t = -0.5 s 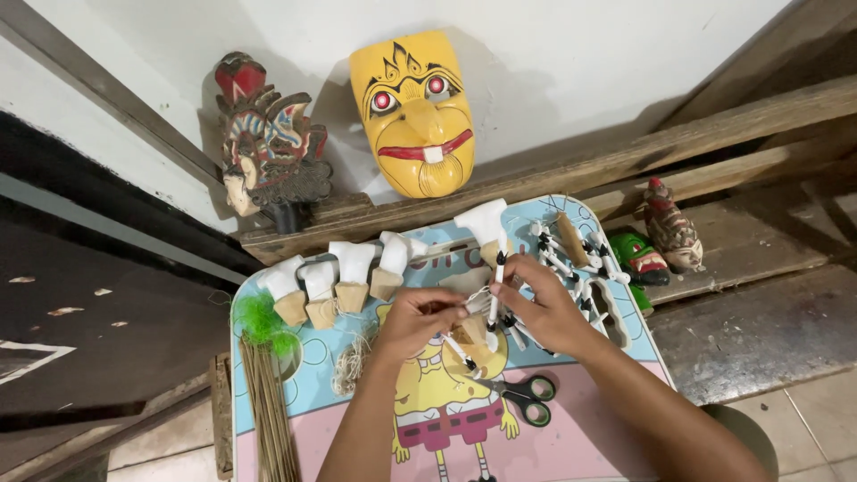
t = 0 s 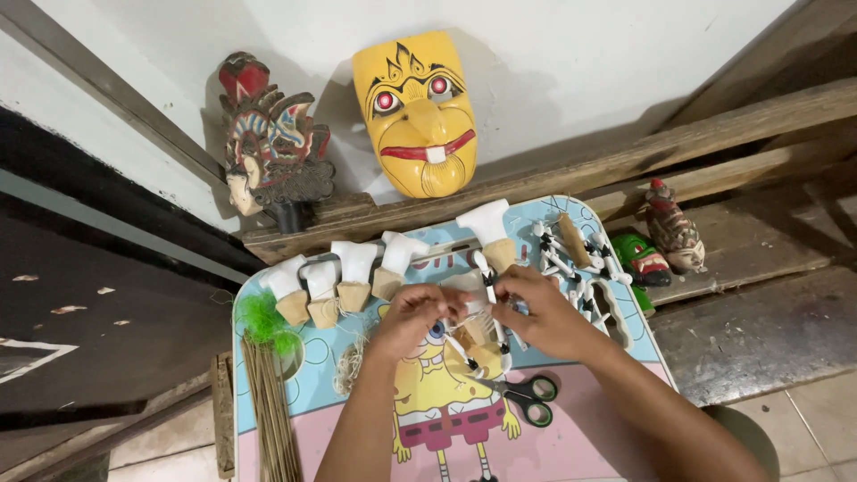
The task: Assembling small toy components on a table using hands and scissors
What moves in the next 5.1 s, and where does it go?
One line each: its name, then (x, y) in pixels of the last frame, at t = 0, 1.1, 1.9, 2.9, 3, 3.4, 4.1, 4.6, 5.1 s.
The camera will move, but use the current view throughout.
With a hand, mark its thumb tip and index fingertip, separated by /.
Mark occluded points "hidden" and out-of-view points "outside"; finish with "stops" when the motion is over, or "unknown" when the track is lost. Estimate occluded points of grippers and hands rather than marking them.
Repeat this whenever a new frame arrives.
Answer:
white jointed puppet arm with black bands and string: (491, 297) (485, 306) (479, 323) (477, 318) stops
left hand: (446, 305)/(442, 315) (450, 314)/(445, 326) (466, 325)/(464, 309) (464, 312)/(470, 293) (467, 313)/(473, 295) (468, 314)/(474, 300) (465, 306)/(458, 299) (470, 308)/(468, 303) (469, 305)/(467, 301)
right hand: (494, 308)/(502, 310) (484, 318)/(492, 315) (471, 323)/(468, 310) (480, 304)/(472, 297) (476, 303)/(469, 296) (481, 301)/(476, 294) (475, 303)/(469, 299) stops

